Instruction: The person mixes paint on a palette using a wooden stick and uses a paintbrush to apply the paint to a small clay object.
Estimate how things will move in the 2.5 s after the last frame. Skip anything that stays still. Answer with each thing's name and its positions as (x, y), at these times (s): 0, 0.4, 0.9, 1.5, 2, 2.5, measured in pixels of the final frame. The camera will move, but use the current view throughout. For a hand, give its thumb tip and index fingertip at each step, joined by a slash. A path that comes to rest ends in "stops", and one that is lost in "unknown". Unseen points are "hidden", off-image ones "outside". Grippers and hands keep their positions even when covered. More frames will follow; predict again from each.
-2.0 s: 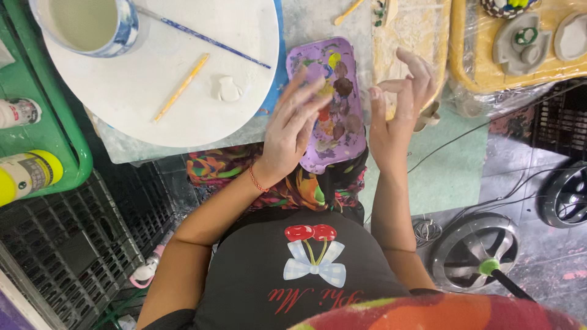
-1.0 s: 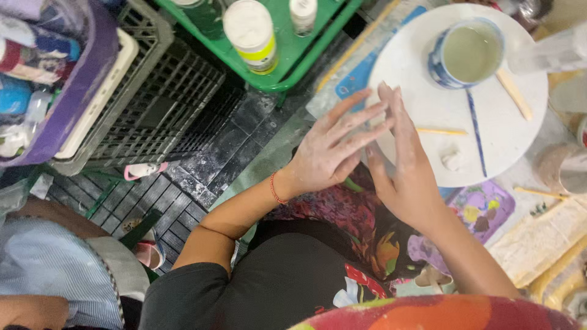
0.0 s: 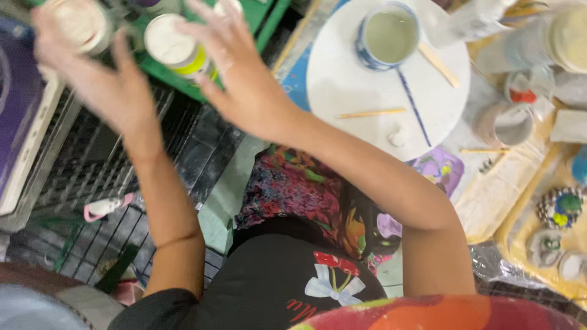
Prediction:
green paint jar: (115, 35) (329, 120) (441, 244) (493, 245) (504, 222) (527, 226)
white ribbed jar lid: (78, 23) (257, 98) (451, 233) (488, 220) (496, 174) (515, 193)
left hand: (122, 36)/(37, 13) (266, 142)/(223, 91) (429, 267)/(484, 234) (488, 238)/(500, 206) (474, 153)/(489, 146) (497, 167)/(518, 165)
right hand: (199, 72)/(176, 21) (288, 171)/(318, 92) (376, 262)/(395, 192) (453, 222)/(515, 235) (461, 206)/(509, 212) (453, 238)/(490, 257)

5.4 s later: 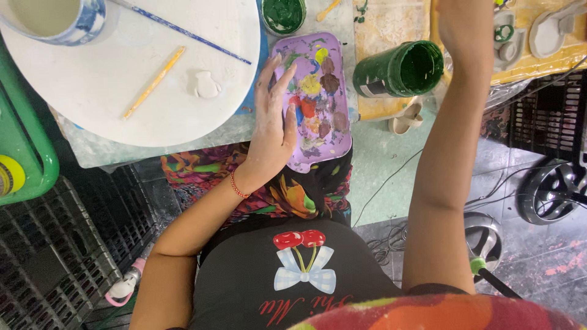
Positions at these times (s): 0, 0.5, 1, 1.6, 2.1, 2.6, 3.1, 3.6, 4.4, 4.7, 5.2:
purple paint palette: (312, 101) (312, 101) (312, 101) (312, 111) (298, 110) (325, 123) (336, 132) stops
flat wooden stick: hidden (504, 87) (436, 91) (430, 84) (464, 98) (380, 137) (366, 137) (354, 142) (350, 137) (348, 134) (347, 132)
left hand: (291, 110)/(293, 69) (280, 109)/(288, 60) (289, 108)/(264, 61) (288, 112)/(257, 63) (276, 113)/(255, 70) (288, 134)/(280, 88) (292, 145)/(287, 97) (288, 147)/(279, 94) (286, 146)/(274, 92) stops

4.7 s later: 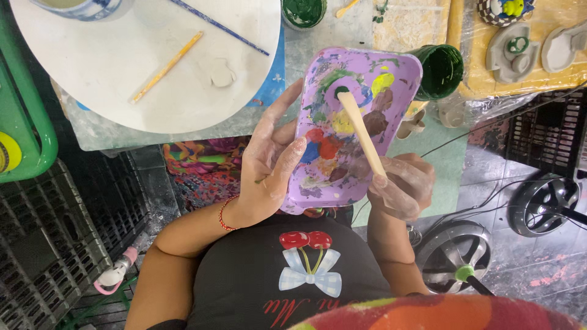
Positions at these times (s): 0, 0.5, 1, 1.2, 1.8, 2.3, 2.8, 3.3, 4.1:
purple paint palette: (350, 129) (349, 128) (350, 127) (351, 127) (355, 126) (355, 123) (344, 111) (330, 95) (341, 82)
green paint jar: (436, 72) (436, 72) (436, 72) (436, 72) (436, 72) (436, 72) (436, 72) (436, 72) (410, 76)
flat wooden stick: (362, 134) (361, 132) (410, 137) (412, 131) (413, 131) (394, 149) (408, 145) (522, 131) (465, 83)
left hand: (303, 141)/(294, 85) (303, 141)/(294, 85) (305, 141)/(296, 86) (306, 142)/(298, 88) (310, 142)/(303, 88) (313, 139)/(308, 83) (305, 120)/(302, 80) (312, 110)/(289, 66) (322, 16)/outside
right hand: (367, 168)/(380, 176) (366, 163)/(376, 173) (447, 172)/(437, 160) (455, 153)/(441, 148) (452, 145)/(445, 142) (416, 172)/(430, 165) (407, 189)/(419, 183) (459, 170)/(480, 154) (371, 87)/(426, 80)

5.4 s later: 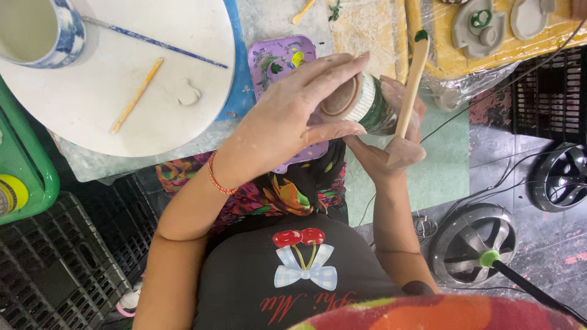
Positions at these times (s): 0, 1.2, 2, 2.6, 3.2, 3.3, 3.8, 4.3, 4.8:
green paint jar: (374, 108) (374, 128) (383, 140) (400, 141) (393, 179) (396, 173) (404, 168) (404, 183) (394, 160)
white ribbed jar lid: (347, 95) (355, 99) (366, 103) (376, 145) (391, 187) (388, 182) (390, 185) (402, 219) (401, 242)
flat wooden stick: (410, 93) (409, 102) (439, 106) (458, 95) (392, 52) (441, 97) (475, 109) (504, 98) (463, 67)
left hand: (360, 134)/(360, 60) (372, 123)/(365, 64) (372, 130)/(372, 52) (390, 166)/(403, 92) (395, 202)/(423, 151) (402, 201)/(418, 141) (405, 219)/(435, 160) (431, 244)/(466, 220) (409, 250)/(450, 253)
right hand: (333, 125)/(386, 91) (332, 134)/(386, 92) (337, 141)/(431, 110) (422, 134)/(429, 92) (435, 126)/(416, 85) (436, 144)/(426, 97) (435, 142)/(442, 105) (436, 158)/(445, 129) (442, 141)/(445, 120)

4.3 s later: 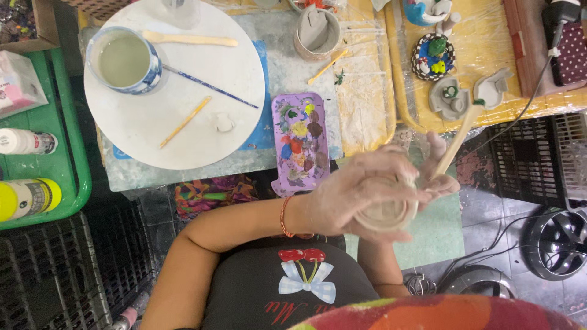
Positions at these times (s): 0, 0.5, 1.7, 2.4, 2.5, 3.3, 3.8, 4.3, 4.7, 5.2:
green paint jar: (387, 192) (380, 177) (299, 52) hidden hidden (264, 41) stops
white ribbed jar lid: (385, 204) (386, 229) (303, 41) hidden hidden (306, 33) stops
flat wooden stick: (455, 145) (425, 123) (407, 106) (392, 113) (391, 116) (201, 131) (110, 136) (58, 183) (216, 171) (275, 164)
small white paint bottle: (35, 142) (35, 142) (35, 142) (35, 142) (35, 142) (35, 142) (35, 142) outside (213, 188) (270, 196)
small white bottle cap: (6, 140) (6, 140) (6, 140) (6, 140) (6, 140) (6, 140) (6, 140) outside (215, 180) (289, 193)
left hand: (411, 243)/(430, 211) (395, 256)/(423, 241) (321, 70)/(318, 15) unknown
right hand: (413, 188)/(418, 167) (416, 175)/(417, 161) (415, 136)/(409, 125) (417, 147)/(400, 133) (409, 142)/(395, 128) (271, 164)/(267, 134) (124, 118)/(85, 94) (52, 161)/(37, 118) (229, 195)/(228, 162) (305, 218)/(287, 192)

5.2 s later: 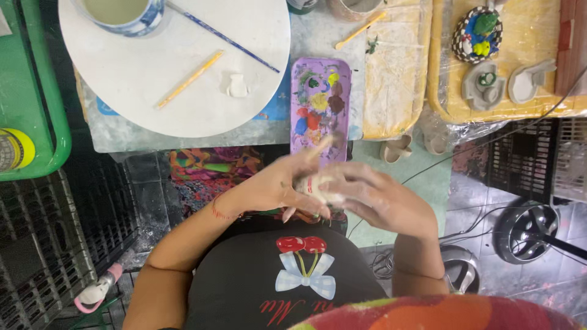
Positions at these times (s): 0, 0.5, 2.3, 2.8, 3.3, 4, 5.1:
flat wooden stick: (318, 150) (332, 151) (230, 123) (238, 112) (240, 118) (247, 117) (244, 181)
small white paint bottle: (312, 187) (329, 188) (263, 114) (266, 104) (268, 105) (270, 99) (260, 92)
small white bottle cap: (332, 188) (349, 192) hidden hidden (399, 116) stops
yellow paintbrush with green end: hidden hidden hidden hidden hidden (364, 128) (394, 154)
left hand: (322, 210)/(330, 138) (339, 217)/(343, 168) (279, 124)/(247, 97) (280, 118)/(252, 86) (281, 116)/(255, 91) (282, 111)/(257, 98) (320, 163)/(273, 164)
right hand: (336, 213)/(327, 185) (349, 214)/(351, 185) (348, 76)/(355, 49) outside outside (431, 82)/(417, 103) (439, 154)/(418, 151)

